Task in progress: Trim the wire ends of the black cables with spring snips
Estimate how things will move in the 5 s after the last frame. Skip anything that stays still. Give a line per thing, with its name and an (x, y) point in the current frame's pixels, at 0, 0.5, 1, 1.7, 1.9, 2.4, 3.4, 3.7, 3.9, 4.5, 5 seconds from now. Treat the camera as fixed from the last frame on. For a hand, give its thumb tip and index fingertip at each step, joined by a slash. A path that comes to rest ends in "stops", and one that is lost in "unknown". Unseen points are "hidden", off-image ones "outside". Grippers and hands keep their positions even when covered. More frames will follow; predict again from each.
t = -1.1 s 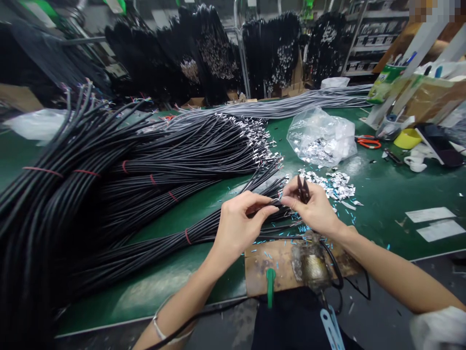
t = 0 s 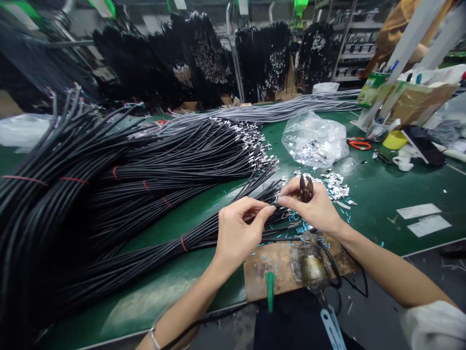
black spring snips: (306, 190) (301, 201) (315, 175) (293, 201) (293, 201) (294, 203) (300, 200) (294, 199) (291, 190) (304, 190) (300, 206)
left hand: (273, 208)/(271, 214) (270, 208)/(276, 191) (271, 210)/(270, 213) (264, 204)/(266, 207) (265, 205)/(266, 205) (264, 201)/(264, 214) (272, 209)/(273, 211) (270, 206)/(274, 212) (269, 205)/(272, 212) (269, 204)/(267, 220) (268, 203)/(269, 216)
right hand: (275, 200)/(280, 199) (275, 203)/(280, 203) (296, 177)/(300, 182) (278, 200)/(267, 198) (278, 199)/(266, 197) (279, 201)/(270, 195) (276, 206)/(283, 208) (277, 205)/(283, 206) (275, 203)/(280, 206) (278, 200)/(279, 199) (280, 205)/(277, 204)

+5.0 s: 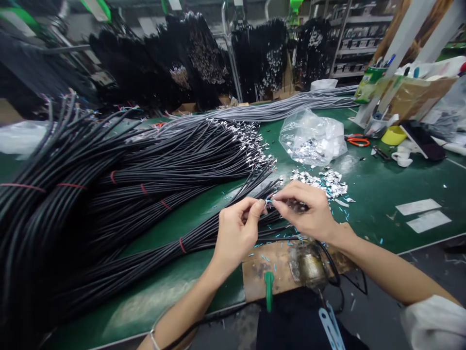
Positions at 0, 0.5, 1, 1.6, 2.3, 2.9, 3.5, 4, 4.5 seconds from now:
black spring snips: (296, 205) (293, 187) (293, 199) (299, 191) (299, 193) (302, 195) (306, 206) (297, 203) (303, 208)
left hand: (263, 203)/(265, 216) (267, 208)/(270, 215) (274, 211)/(267, 222) (268, 209)/(267, 217) (266, 205)/(264, 225) (266, 206)/(265, 213) (264, 204)/(262, 212) (267, 207)/(261, 214) (263, 206)/(259, 214)
right hand: (276, 205)/(272, 204) (272, 200)/(280, 205) (279, 204)/(280, 209) (271, 204)/(275, 200) (286, 183)/(290, 187) (277, 198)/(274, 200) (281, 204)/(275, 204) (278, 204)/(274, 205) (283, 205)/(276, 198)

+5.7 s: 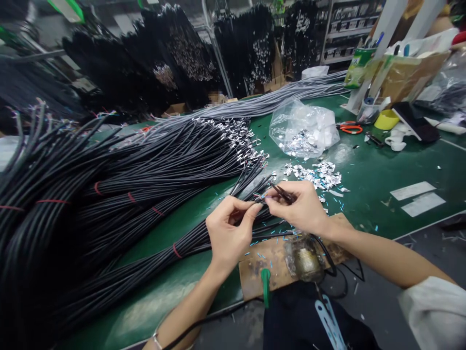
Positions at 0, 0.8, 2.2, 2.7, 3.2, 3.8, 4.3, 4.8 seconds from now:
black spring snips: (282, 194) (293, 171) (291, 171) (281, 174) (279, 179) (286, 186) (284, 186) (279, 188)
black cable bundle with red band: (176, 251) (178, 250) (121, 245) (173, 231) (173, 236) stops
single black cable: (258, 201) (257, 190) hidden hidden hidden hidden hidden hidden
single black cable: hidden hidden hidden hidden (253, 196) (259, 199) (261, 202) (248, 194)
left hand: (256, 204)/(253, 211) (260, 199)/(261, 192) (182, 200)/(174, 215) (231, 203)/(234, 197) (259, 197)/(260, 194) (260, 203)/(265, 195) (262, 206)/(267, 201) (248, 194)/(257, 199)
right hand: (268, 200)/(265, 203) (277, 167)/(272, 180) (284, 172)/(284, 175) (282, 177)/(279, 176) (275, 180)/(269, 180) (266, 190)/(281, 203) (263, 190)/(277, 205) (264, 193)/(258, 183)

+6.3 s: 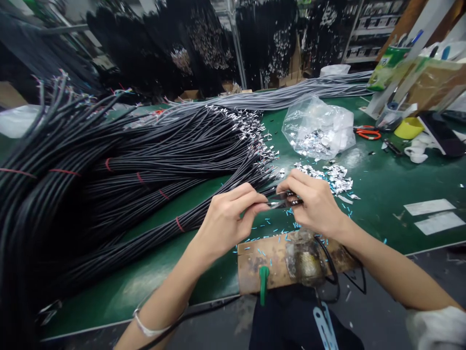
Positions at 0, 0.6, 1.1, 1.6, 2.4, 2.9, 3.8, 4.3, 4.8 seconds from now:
black spring snips: (291, 198) (292, 220) (297, 212) (296, 210) (295, 186) (295, 186) (293, 184) (291, 192) (287, 196)
single black cable: (266, 204) (265, 210) (266, 212) (266, 213) (265, 193) (265, 195) (258, 197) (256, 194) (254, 193)
left hand: (266, 203)/(268, 205) (267, 207)/(265, 213) (266, 209)/(265, 215) (268, 213)/(266, 220) (273, 197)/(269, 200) (273, 201)/(264, 205) (258, 197)/(259, 205) (257, 196)/(256, 200) (255, 195)/(254, 198)
right hand: (297, 197)/(279, 196) (296, 207)/(279, 209) (299, 208)/(277, 219) (285, 211)/(278, 218) (275, 186)/(272, 188) (275, 190)/(272, 195) (269, 192)/(276, 200) (272, 193)/(269, 184) (271, 193)/(259, 189)

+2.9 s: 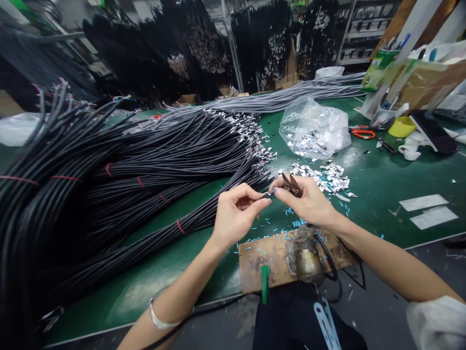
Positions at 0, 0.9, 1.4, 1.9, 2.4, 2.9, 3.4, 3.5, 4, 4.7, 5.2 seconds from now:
black spring snips: (292, 186) (290, 183) (288, 191) (285, 195) (285, 194) (286, 194) (292, 180) (289, 180) (287, 184) (300, 192) (288, 188)
single black cable: (264, 195) (257, 197) (255, 194) (252, 193) (252, 193) (253, 193) (264, 198) (262, 196) (261, 202) (260, 193) (255, 191)
left hand: (271, 201)/(262, 205) (257, 197)/(258, 205) (256, 196)/(255, 200) (254, 195)/(253, 198) (254, 195)/(253, 195) (255, 191)/(258, 205) (266, 200)/(264, 202) (266, 198)/(265, 202) (268, 194)/(262, 216) (266, 197)/(264, 201) (261, 196)/(254, 200)
right hand: (273, 190)/(270, 195) (267, 192)/(274, 200) (270, 193)/(267, 184) (270, 192)/(257, 189) (270, 192)/(258, 189) (272, 191)/(262, 187) (268, 191)/(273, 194) (269, 191)/(273, 195) (268, 198)/(276, 202) (274, 191)/(270, 192) (272, 189)/(265, 180)

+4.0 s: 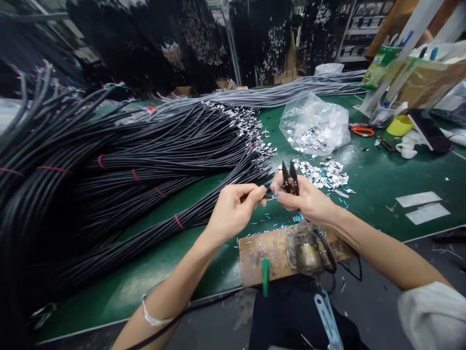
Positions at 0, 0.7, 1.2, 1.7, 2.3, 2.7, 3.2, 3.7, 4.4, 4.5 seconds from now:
black spring snips: (290, 179) (303, 187) (290, 183) (289, 188) (291, 189) (292, 180) (289, 190) stops
single black cable: (263, 196) (262, 187) (257, 185) (256, 186) (255, 182) (256, 186) (254, 186) (254, 186) (254, 193) (254, 192)
left hand: (271, 189)/(264, 211) (268, 191)/(266, 195) (263, 190)/(256, 194) (263, 190)/(256, 194) (261, 182)/(255, 207) (263, 184)/(262, 199) (260, 189)/(253, 196) (261, 189)/(254, 197) (253, 195)/(258, 197) (254, 194)/(258, 196)
right hand: (271, 192)/(278, 196) (277, 185)/(273, 186) (274, 183)/(267, 174) (274, 186)/(263, 184) (274, 186)/(264, 183) (277, 181)/(271, 176) (273, 189)/(263, 181) stops

